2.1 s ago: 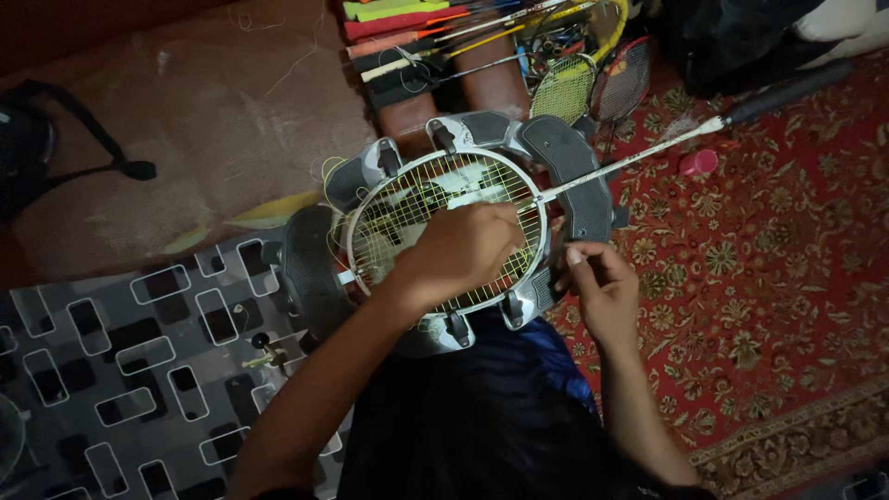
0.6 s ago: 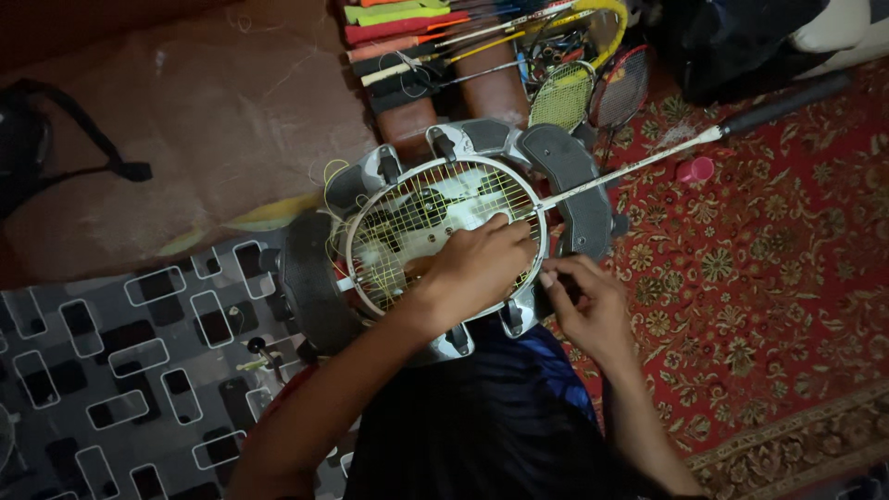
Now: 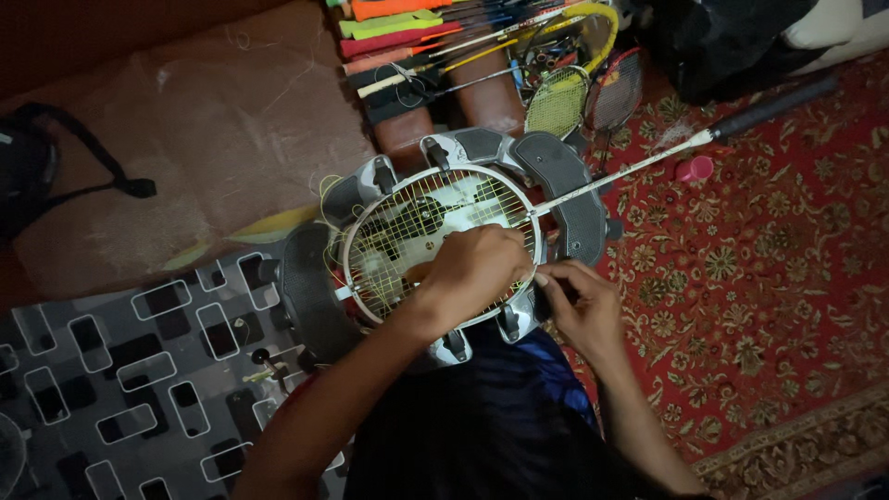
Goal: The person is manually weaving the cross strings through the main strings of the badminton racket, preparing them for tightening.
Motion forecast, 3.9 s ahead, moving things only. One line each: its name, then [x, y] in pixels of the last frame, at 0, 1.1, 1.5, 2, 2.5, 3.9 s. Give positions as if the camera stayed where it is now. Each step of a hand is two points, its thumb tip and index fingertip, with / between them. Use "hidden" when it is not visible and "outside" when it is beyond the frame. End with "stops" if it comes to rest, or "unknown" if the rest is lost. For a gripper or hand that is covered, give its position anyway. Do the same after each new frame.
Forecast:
yellow racket string: [535, 276] [600, 266] [531, 278] [410, 334] [411, 337] [392, 344]
left hand: [528, 281]/[510, 284] [394, 370]/[387, 351] [405, 370]/[393, 371] [400, 354]/[398, 353] [396, 347]/[409, 352] [386, 353]/[390, 347]
right hand: [539, 284]/[536, 279] [681, 249]/[722, 292] [543, 293]/[546, 260] [556, 281]/[594, 311] [549, 290]/[589, 325] [550, 290]/[593, 320]

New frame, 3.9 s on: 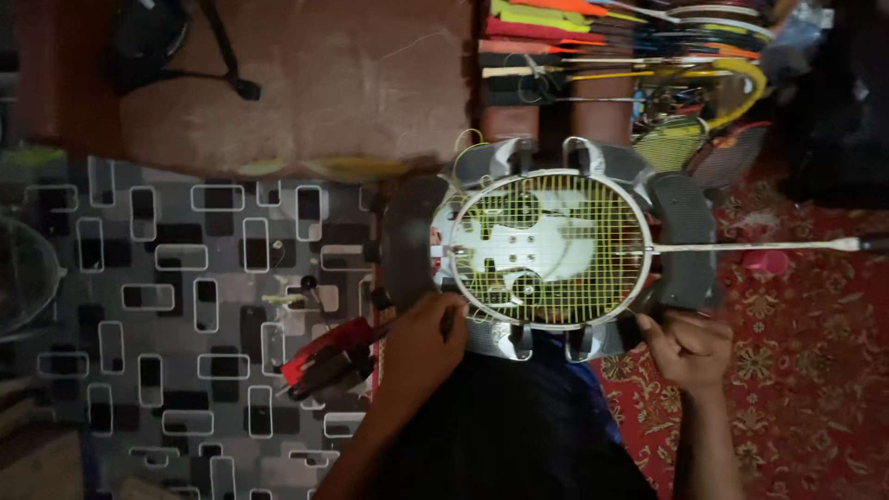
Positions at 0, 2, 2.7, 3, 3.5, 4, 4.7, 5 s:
white badminton racket: [551, 250] [555, 240] [546, 264] [547, 266] [531, 280] [552, 262] [557, 250] [557, 251]
grey stringing machine turntable: [551, 253] [539, 251] [524, 280] [528, 277] [516, 285] [536, 277] [540, 252] [544, 249]
yellow racket string: [472, 315] [611, 173] stops
orange-handled awl: hidden hidden hidden hidden hidden hidden [404, 324] [566, 245]
left hand: [462, 321]/[466, 317] [362, 493]/[384, 486] outside outside [202, 404]/[234, 388] [215, 391]/[246, 371] [374, 282]/[380, 246] [543, 244]/[539, 214]
right hand: [646, 322]/[684, 365] [572, 425]/[584, 397] [495, 418]/[507, 393] [553, 449]/[562, 440] [398, 347]/[447, 339] [514, 390]/[546, 399] [637, 375]/[664, 354] [659, 358]/[681, 333]

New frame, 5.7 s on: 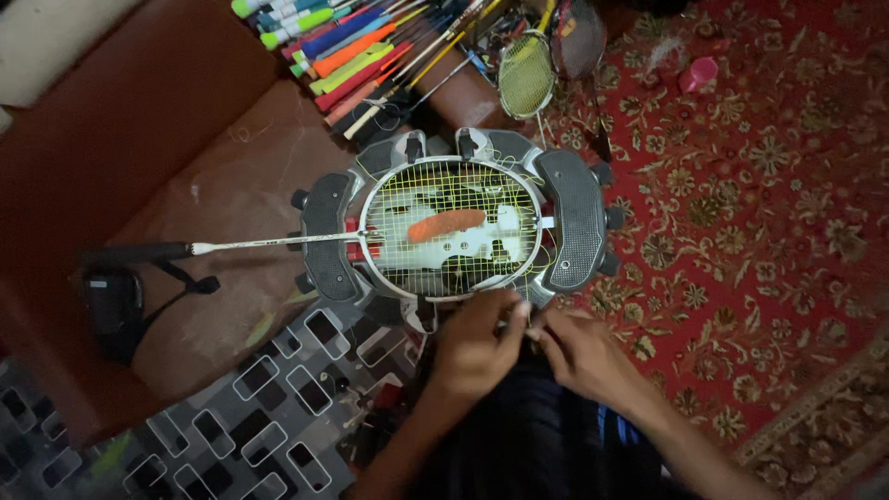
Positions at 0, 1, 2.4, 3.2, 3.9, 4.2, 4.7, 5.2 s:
yellow racket string: [529, 317] [652, 299] [564, 322] stops
left hand: [528, 314]/[520, 301] [519, 341]/[515, 343] [555, 327]/[533, 278] stops
right hand: [534, 345]/[541, 348] [853, 260]/[844, 259] [552, 266]/[571, 241] [550, 263]/[568, 238] [545, 260]/[563, 237] [548, 261]/[567, 239] [543, 259]/[566, 243] [543, 266]/[559, 244]

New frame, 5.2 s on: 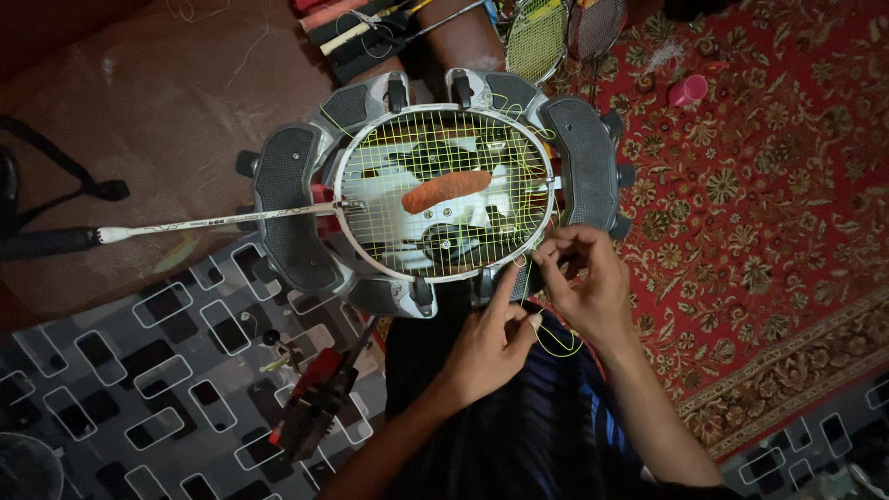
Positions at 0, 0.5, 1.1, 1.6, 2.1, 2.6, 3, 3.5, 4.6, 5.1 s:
yellow racket string: [553, 332] [551, 335] [533, 299] [557, 245] [556, 234] [551, 242] [547, 240] [545, 238] stops
left hand: [535, 328]/[520, 265] [529, 334]/[527, 287] [502, 308]/[504, 290] [507, 298]/[503, 279] [508, 293]/[503, 276] [519, 275]/[513, 257] [534, 270]/[518, 239] [531, 265]/[520, 236] stops
right hand: [538, 263]/[564, 243] [539, 262]/[561, 238] [548, 253]/[563, 235] [551, 241]/[572, 221] [559, 246]/[573, 222] [555, 248]/[557, 245] [546, 248]/[552, 250] [544, 242]/[546, 244] [538, 243]/[542, 239] [545, 241]/[546, 237]

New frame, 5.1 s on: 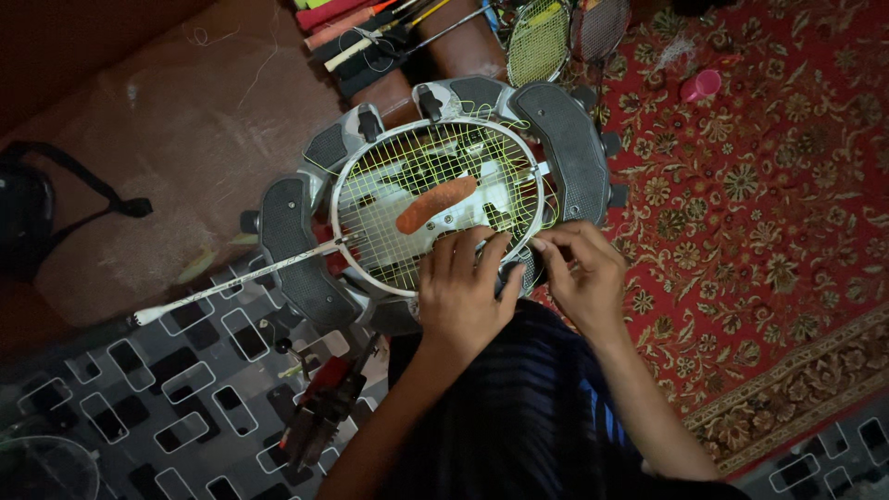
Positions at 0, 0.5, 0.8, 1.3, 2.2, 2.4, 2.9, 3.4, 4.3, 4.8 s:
yellow racket string: [535, 240] [536, 241] [538, 243] [548, 241] [559, 228] [553, 229] [547, 235] [543, 233] [549, 230] [553, 228]
left hand: [520, 270]/[507, 241] [519, 270]/[506, 242] [519, 271]/[506, 244] [529, 267]/[522, 244] [537, 237]/[534, 242] [533, 242]/[532, 246] [528, 250]/[514, 251] [532, 258]/[510, 249] [524, 260]/[515, 236] [454, 214]/[430, 188]
right hand: [536, 249]/[537, 245] [536, 249]/[537, 247] [536, 251]/[538, 252] [559, 261]/[560, 268] [571, 240]/[569, 244] [563, 241]/[563, 245] [547, 250]/[553, 257] [548, 247]/[552, 252] [553, 247]/[557, 254] [555, 244]/[558, 251]

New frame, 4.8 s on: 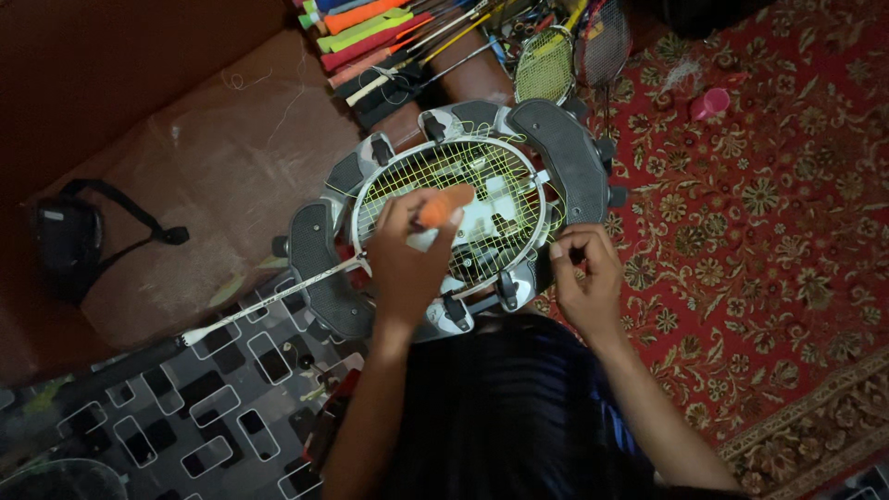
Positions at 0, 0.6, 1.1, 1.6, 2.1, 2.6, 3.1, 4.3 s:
orange-handled awl: [446, 206] [460, 205] [476, 199] [486, 196] [486, 200] [489, 194] [503, 183] [491, 183]
left hand: [459, 223]/[438, 201] [464, 214]/[453, 194] [483, 210]/[473, 185] [495, 206]/[484, 178] [497, 207]/[483, 181] [502, 204]/[491, 171] [508, 201]/[507, 163] [497, 199]/[482, 168]
right hand: [557, 251]/[560, 257] [555, 251]/[558, 257] [554, 253]/[558, 259] [556, 253]/[559, 259] [556, 252]/[559, 260] [556, 252]/[559, 260] [558, 249]/[559, 256] [548, 238]/[549, 241]

